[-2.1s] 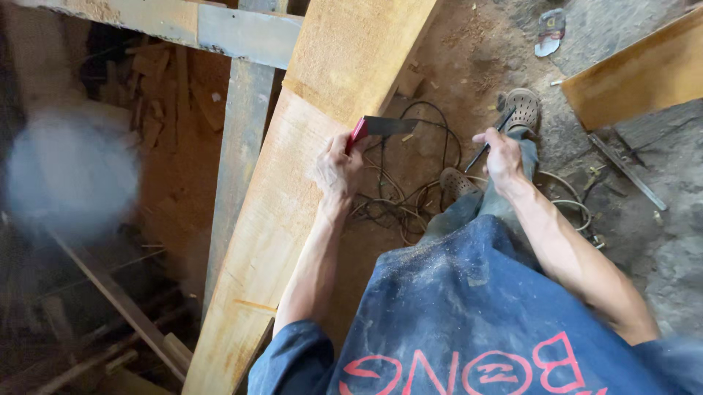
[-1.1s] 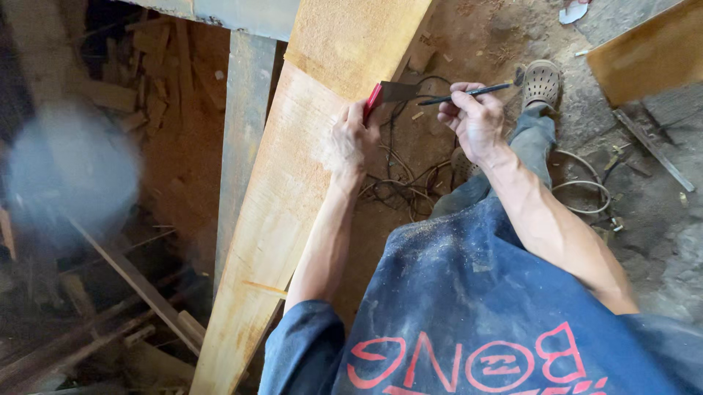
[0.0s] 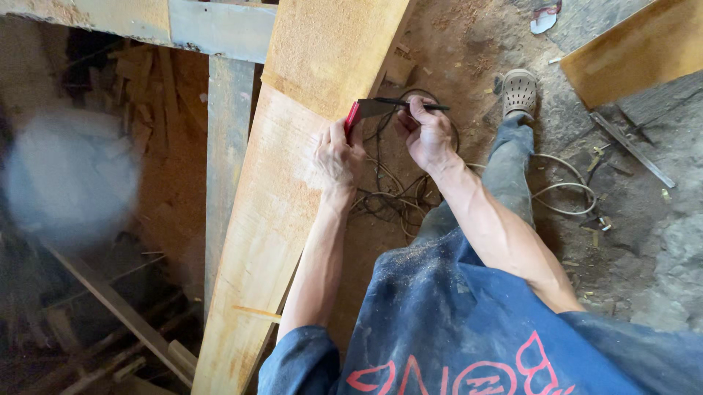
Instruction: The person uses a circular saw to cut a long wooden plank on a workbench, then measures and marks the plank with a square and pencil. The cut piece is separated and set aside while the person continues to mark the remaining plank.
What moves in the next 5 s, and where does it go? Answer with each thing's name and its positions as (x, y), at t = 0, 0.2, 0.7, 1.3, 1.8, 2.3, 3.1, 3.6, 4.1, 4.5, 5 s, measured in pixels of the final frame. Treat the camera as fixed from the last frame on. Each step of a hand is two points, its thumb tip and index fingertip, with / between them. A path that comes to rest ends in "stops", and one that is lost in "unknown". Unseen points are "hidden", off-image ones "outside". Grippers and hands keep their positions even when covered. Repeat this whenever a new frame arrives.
try square with red handle and steel blade: (369, 108) (369, 107) (369, 109) (400, 158) outside outside outside outside outside outside outside
black pencil: (412, 104) (415, 104) (447, 89) (525, 112) (543, 32) outside outside outside outside outside outside
left hand: (357, 124)/(348, 119) (356, 125)/(348, 119) (355, 132)/(347, 127) (380, 175)/(377, 167) outside outside outside outside outside outside/(355, 16) outside
right hand: (418, 99)/(415, 101) (413, 99)/(413, 98) (455, 83)/(450, 84) (529, 105)/(524, 115) (562, 18)/(542, 29) outside outside outside outside outside outside

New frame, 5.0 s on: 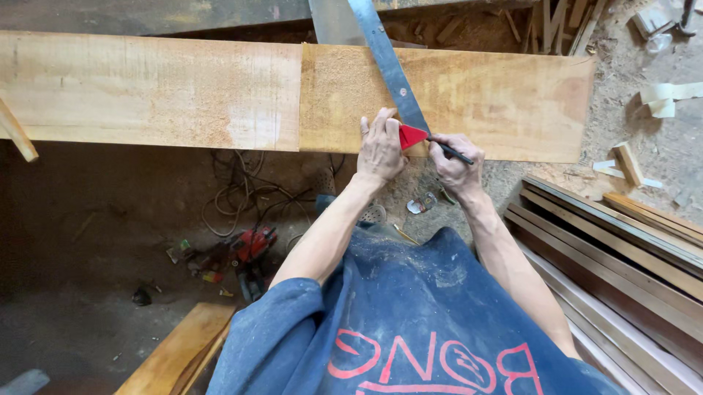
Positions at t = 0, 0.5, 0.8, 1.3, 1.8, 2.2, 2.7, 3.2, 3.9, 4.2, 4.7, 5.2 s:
try square with red handle and steel blade: (395, 82) (381, 79) (385, 80) (396, 83) (397, 83) (397, 83) (456, 102) (507, 159) (355, 93) (282, 97) (243, 126) (240, 92)
black pencil: (450, 150) (493, 169) (520, 161) (493, 147) (477, 137) (521, 158) (546, 221) (518, 174) (352, 93) (286, 101) (241, 116) (257, 99)
small thin wooden stick: (15, 132) (15, 132) (15, 132) (15, 132) (15, 132) (15, 132) (15, 132) (15, 132) (15, 132) (15, 132) outside (174, 88)
left hand: (404, 152)/(395, 121) (403, 155)/(384, 112) (399, 157)/(387, 118) (384, 142)/(392, 128) (387, 143)/(393, 126) (386, 141)/(391, 124) (414, 166)/(424, 149) (432, 207)/(448, 193) (332, 169)/(330, 117) (257, 146)/(240, 124) (66, 134)/(14, 144) (159, 126)/(153, 117)
right hand: (436, 143)/(436, 137) (485, 155)/(484, 154) (508, 150)/(507, 147) (483, 137)/(483, 133) (468, 130)/(467, 128) (513, 149)/(509, 148) (548, 205)/(528, 208) (505, 162)/(486, 171) (343, 103)/(360, 105) (282, 115)/(299, 114) (239, 128)/(254, 130) (224, 101)/(254, 121)

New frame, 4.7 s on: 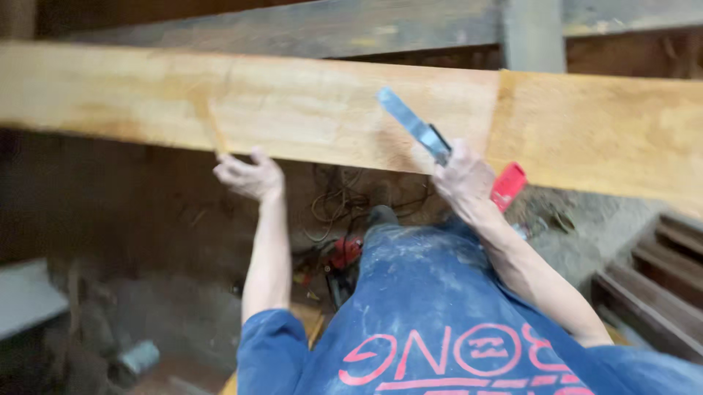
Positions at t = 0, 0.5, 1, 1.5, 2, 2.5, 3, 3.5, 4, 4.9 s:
try square with red handle and steel blade: (442, 151) (479, 122) (681, 233) (683, 230) (695, 200) outside (698, 28) (669, 34) (474, 95) (531, 87)
black pencil: (442, 142) (485, 129) (653, 254) (677, 245) outside outside outside outside (480, 98) (525, 96)
small thin wooden stick: (211, 126) (364, 110) (595, 237) hidden hidden hidden hidden hidden hidden hidden
short yellow wooden board: (604, 137) (604, 137) (604, 137) (604, 137) (648, 127) (690, 126) (671, 3) (580, 20) outside outside
long pale wooden plank: (209, 101) (209, 101) (209, 101) (209, 101) (209, 101) (209, 101) (209, 101) (209, 101) (246, 104) (202, 78)
left hand: (256, 148)/(221, 156) (352, 147)/(345, 137) (519, 205)/(565, 170) (531, 189)/(587, 154) (557, 185)/(610, 156) (607, 142)/(651, 110) outside (482, 49)/(498, 29) (378, 131)/(361, 121) (305, 114)/(312, 134)
right hand: (439, 154)/(450, 156) (456, 132)/(471, 150) (628, 236)/(617, 246) (661, 230)/(645, 239) (675, 188)/(665, 206) outside outside (639, 38)/(656, 36) (480, 113)/(490, 119) (507, 113)/(506, 131)

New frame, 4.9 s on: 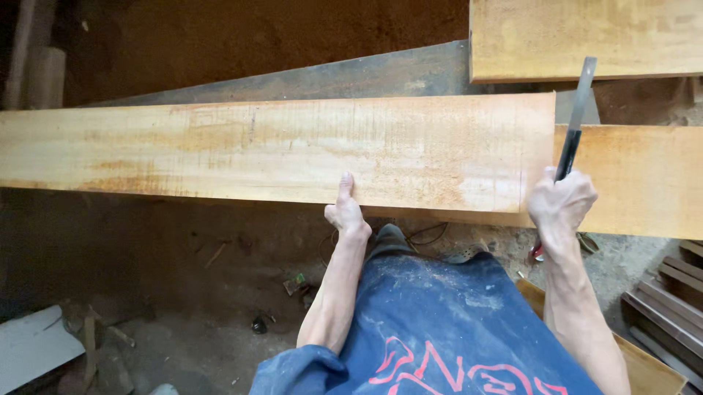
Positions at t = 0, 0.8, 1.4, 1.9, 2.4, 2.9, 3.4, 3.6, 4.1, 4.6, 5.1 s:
try square with red handle and steel blade: (571, 143) (464, 93) (433, 154) (429, 159) (435, 157) (369, 179) (377, 182) (367, 182) stops
black pencil: (569, 154) (458, 91) (421, 152) (420, 159) (423, 153) (352, 177) (315, 187) stops
long pale wooden plank: (253, 151) (154, 119) (158, 141) (158, 141) (158, 141) (158, 141) (158, 141) (158, 141) outside outside outside
long golden wooden plank: (626, 181) (626, 181) (626, 181) (385, 177) (386, 183) (400, 174) (362, 179) (266, 179) stops
left hand: (346, 173)/(350, 189) (309, 109)/(316, 126) (290, 171)/(255, 194) (279, 186)/(297, 205) (283, 187)/(297, 213) (280, 192)/(299, 208) (244, 189)/(238, 214) (236, 181)/(206, 197) (180, 161)/(156, 159) (136, 162)/(127, 160) (124, 162)/(117, 162)
right hand: (551, 169)/(550, 183) (457, 106)/(462, 113) (436, 163)/(441, 137) (436, 167)/(441, 139) (438, 165)/(443, 136) (352, 192)/(365, 155) (308, 169)/(319, 148) (277, 161)/(282, 142) (202, 140)/(208, 115) (188, 130)/(199, 128) (227, 134)/(239, 141)

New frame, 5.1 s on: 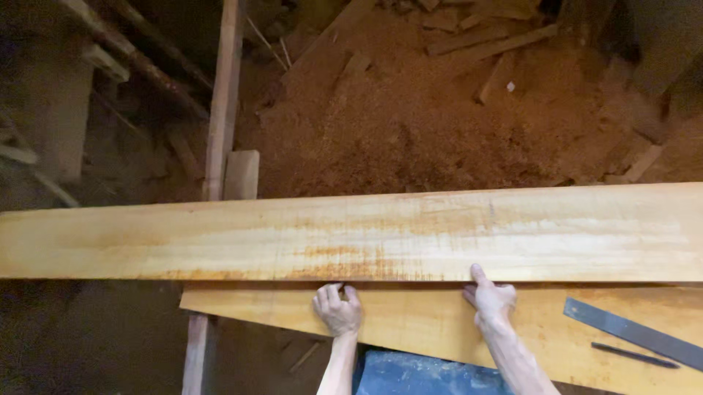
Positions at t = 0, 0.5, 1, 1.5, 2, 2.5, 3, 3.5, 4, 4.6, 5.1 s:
long pale wooden plank: (341, 237) (346, 238) (356, 236) (396, 234) (388, 219) (427, 179) (388, 194) (353, 201) (358, 177) (379, 168) (457, 130)
left hand: (346, 285)/(339, 285) (340, 298)/(337, 295) (353, 216)/(344, 202) (349, 193)/(328, 203) (355, 173)/(334, 185) (404, 145)/(376, 156) (368, 174)/(351, 158) (264, 188)/(252, 177) (271, 145)/(260, 161) (305, 147)/(297, 131) (409, 286)/(416, 268)
right hand: (476, 266)/(479, 271) (475, 268)/(477, 274) (479, 271)/(482, 277) (472, 267)/(479, 274) (488, 236)/(492, 243) (540, 196)/(541, 204) (440, 220)/(439, 218) (370, 235)/(372, 239) (368, 213)/(369, 220) (384, 215)/(387, 219) (478, 307)/(479, 306)

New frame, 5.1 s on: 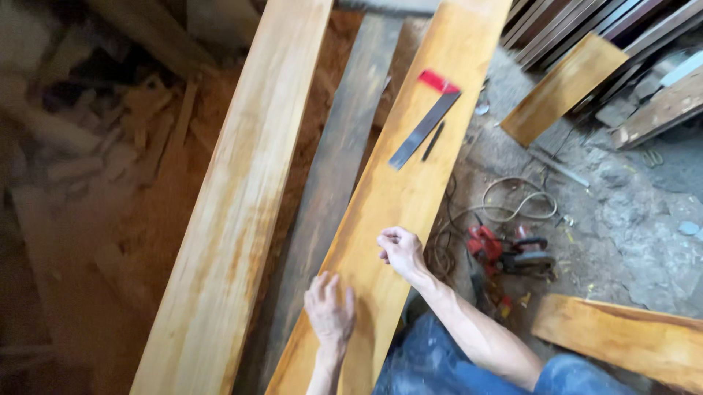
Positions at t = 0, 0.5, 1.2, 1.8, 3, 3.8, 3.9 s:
try square with red handle and steel blade: (429, 123) (429, 123) (436, 116) (493, 94) (419, 108) (423, 131) (430, 122)
black pencil: (433, 142) (434, 134) (436, 125) (521, 82) (425, 99) (423, 117) (431, 110)
long golden wooden plank: (401, 176) (401, 176) (401, 176) (403, 133) (353, 86) (381, 86) (383, 80)
left hand: (347, 288)/(333, 276) (421, 150)/(406, 135) (428, 151)/(415, 153) (489, 122)/(476, 121) (351, 89)/(330, 99) (346, 124)/(340, 141) (344, 124)/(336, 140)
right hand: (380, 235)/(381, 234) (419, 139)/(429, 132) (423, 140)/(434, 134) (487, 87)/(499, 95) (422, 86)/(415, 85) (423, 101)/(417, 109) (430, 92)/(425, 101)

